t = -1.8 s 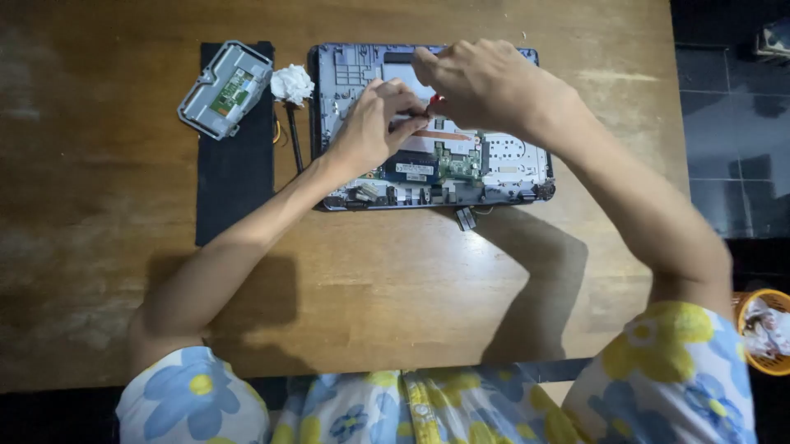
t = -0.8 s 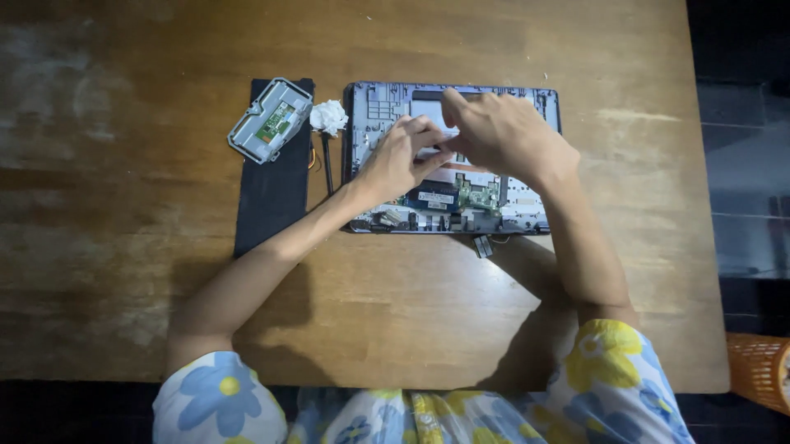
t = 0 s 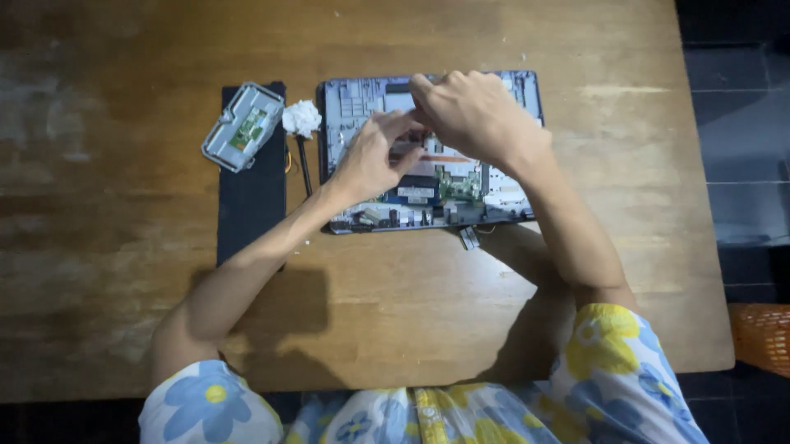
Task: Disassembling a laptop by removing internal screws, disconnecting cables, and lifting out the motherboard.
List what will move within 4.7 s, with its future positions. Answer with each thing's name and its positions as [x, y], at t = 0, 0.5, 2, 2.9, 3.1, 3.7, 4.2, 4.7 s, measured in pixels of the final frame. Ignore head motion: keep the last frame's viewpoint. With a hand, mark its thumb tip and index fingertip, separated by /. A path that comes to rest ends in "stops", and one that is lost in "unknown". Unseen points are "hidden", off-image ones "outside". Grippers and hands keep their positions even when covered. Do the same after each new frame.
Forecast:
red-handled screwdriver: [422, 128] [430, 129] [478, 162] [481, 150] stops
left hand: [425, 150]/[426, 127] [395, 145]/[418, 123] [414, 184]/[418, 164] [432, 161]/[432, 152] [433, 155]/[428, 153] [428, 146]/[424, 150] [429, 154]/[428, 148] [427, 155]/[427, 151]
right hand: [407, 110]/[437, 107] [435, 111]/[443, 125] [462, 161]/[461, 160] [460, 149]/[460, 148] [459, 150]/[464, 151] [455, 143]/[459, 148] stops

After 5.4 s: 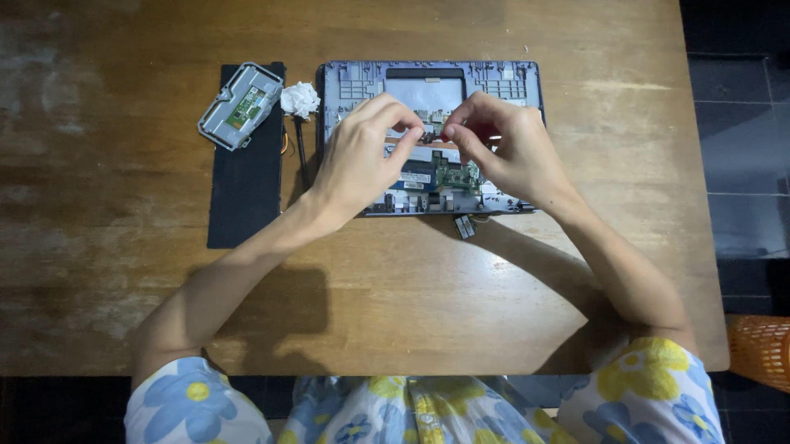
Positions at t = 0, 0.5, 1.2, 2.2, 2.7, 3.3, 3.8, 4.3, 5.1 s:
red-handled screwdriver: [469, 132] [468, 132] [485, 117] [488, 117] [485, 115] [488, 115] [468, 120] [407, 128] [399, 130]
left hand: [416, 129]/[419, 131] [419, 137]/[422, 137] [399, 116]/[404, 109] [403, 119]/[408, 114] [404, 120]/[407, 113] [411, 115]/[409, 107] [384, 127]/[386, 99] [389, 143]/[392, 106] [393, 141]/[394, 118]
right hand: [445, 132]/[446, 136] [447, 131]/[448, 135] [469, 113]/[472, 116] [466, 113]/[469, 114] [467, 117]/[472, 115] [471, 110]/[477, 113] [454, 127]/[454, 119] [401, 130]/[405, 132] [398, 126]/[402, 133]

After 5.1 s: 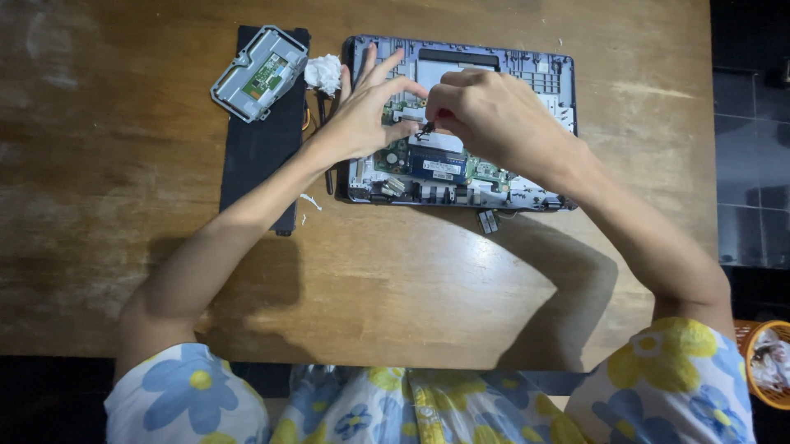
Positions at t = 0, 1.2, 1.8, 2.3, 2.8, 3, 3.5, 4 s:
left hand: [425, 128]/[427, 103] [422, 127]/[411, 117] stops
right hand: [439, 113]/[443, 121] [433, 99]/[448, 99] [427, 126]/[433, 92] [455, 101]/[461, 112] [424, 116]/[442, 104] [437, 117]/[432, 102] [434, 117]/[441, 110] [415, 112]/[426, 99]

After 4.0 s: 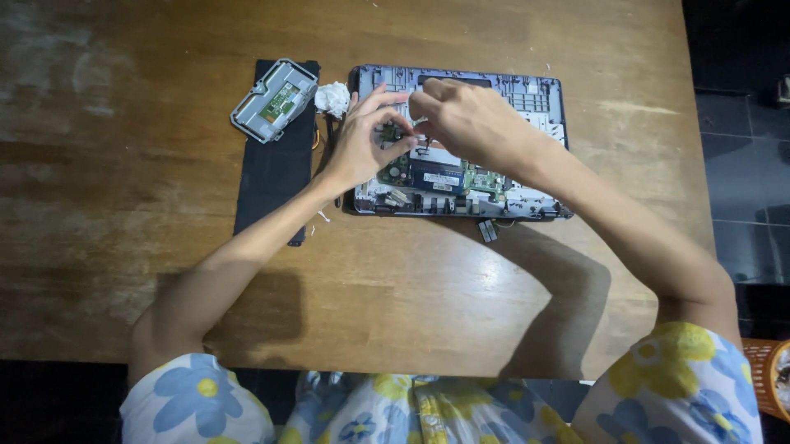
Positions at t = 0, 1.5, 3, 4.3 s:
red-handled screwdriver: [431, 133] [447, 138] [388, 106] [315, 168]
thin black brush: [330, 144] [330, 144] [330, 144] [434, 97]
left hand: [420, 142]/[410, 136] [420, 144]/[420, 129] [368, 113]/[378, 110] [323, 193]/[307, 159]
right hand: [414, 129]/[424, 117] [446, 141]/[444, 135] [377, 118]/[394, 104] [415, 115]/[420, 112]

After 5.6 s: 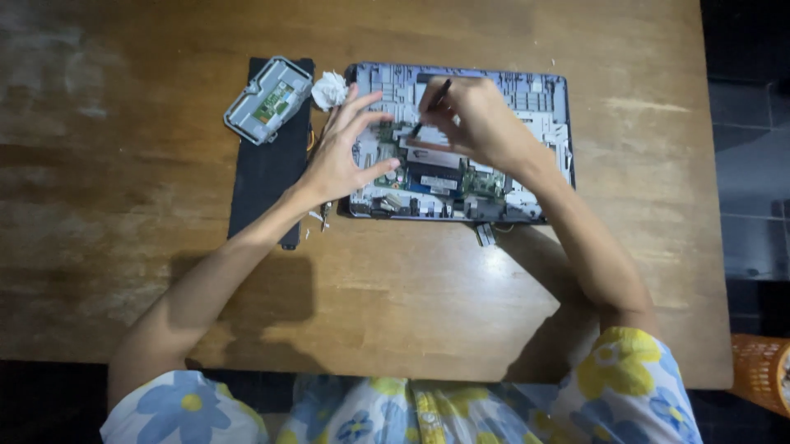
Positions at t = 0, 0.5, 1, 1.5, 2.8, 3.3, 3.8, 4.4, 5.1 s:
thin black brush: [431, 109] [450, 102] [465, 100] [465, 98] [492, 95] [492, 91] [505, 103] [509, 123] [480, 162]
right hand: [425, 120]/[426, 118] [448, 111]/[444, 121] [463, 108]/[456, 111] [459, 105]/[458, 110] [504, 99]/[512, 112] [489, 80]/[516, 106] [510, 111]/[512, 128] [509, 136]/[504, 142] [466, 173]/[463, 179]

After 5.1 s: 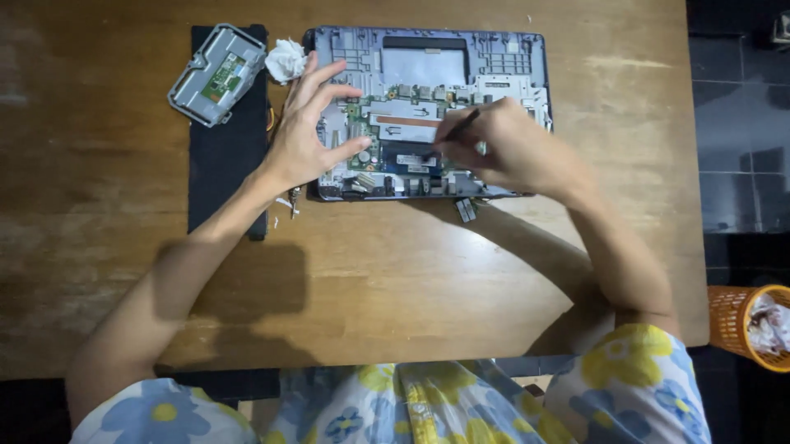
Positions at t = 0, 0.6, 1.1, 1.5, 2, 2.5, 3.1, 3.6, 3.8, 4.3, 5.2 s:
thin black brush: [453, 133] [396, 98] [393, 118] [471, 99] [464, 92] [468, 99] [504, 127] [525, 110] [584, 76] [375, 111] [344, 115]
green laptop motherboard: [415, 133] [415, 133] [415, 133] [415, 133] [415, 133] [415, 133] [420, 135] [424, 104] [337, 34] [317, 19] [320, 23]
left hand: [368, 140]/[360, 96] [347, 120]/[359, 97] [350, 117]/[359, 97] [350, 118]/[361, 97] [348, 117]/[360, 96] [349, 117]/[361, 96] [406, 196]/[409, 129] [364, 139]/[404, 95] [332, 70]/[334, 92] [301, 19]/[292, 24] [311, 29]/[278, 38]
right hand: [439, 147]/[436, 154] [385, 112]/[380, 109] [377, 138]/[377, 143] [469, 112]/[454, 107] [463, 117]/[442, 104] [453, 113]/[445, 121] [491, 127]/[493, 130] [482, 106]/[490, 94] [544, 57]/[503, 35] [353, 124]/[352, 125] [335, 126]/[324, 125]

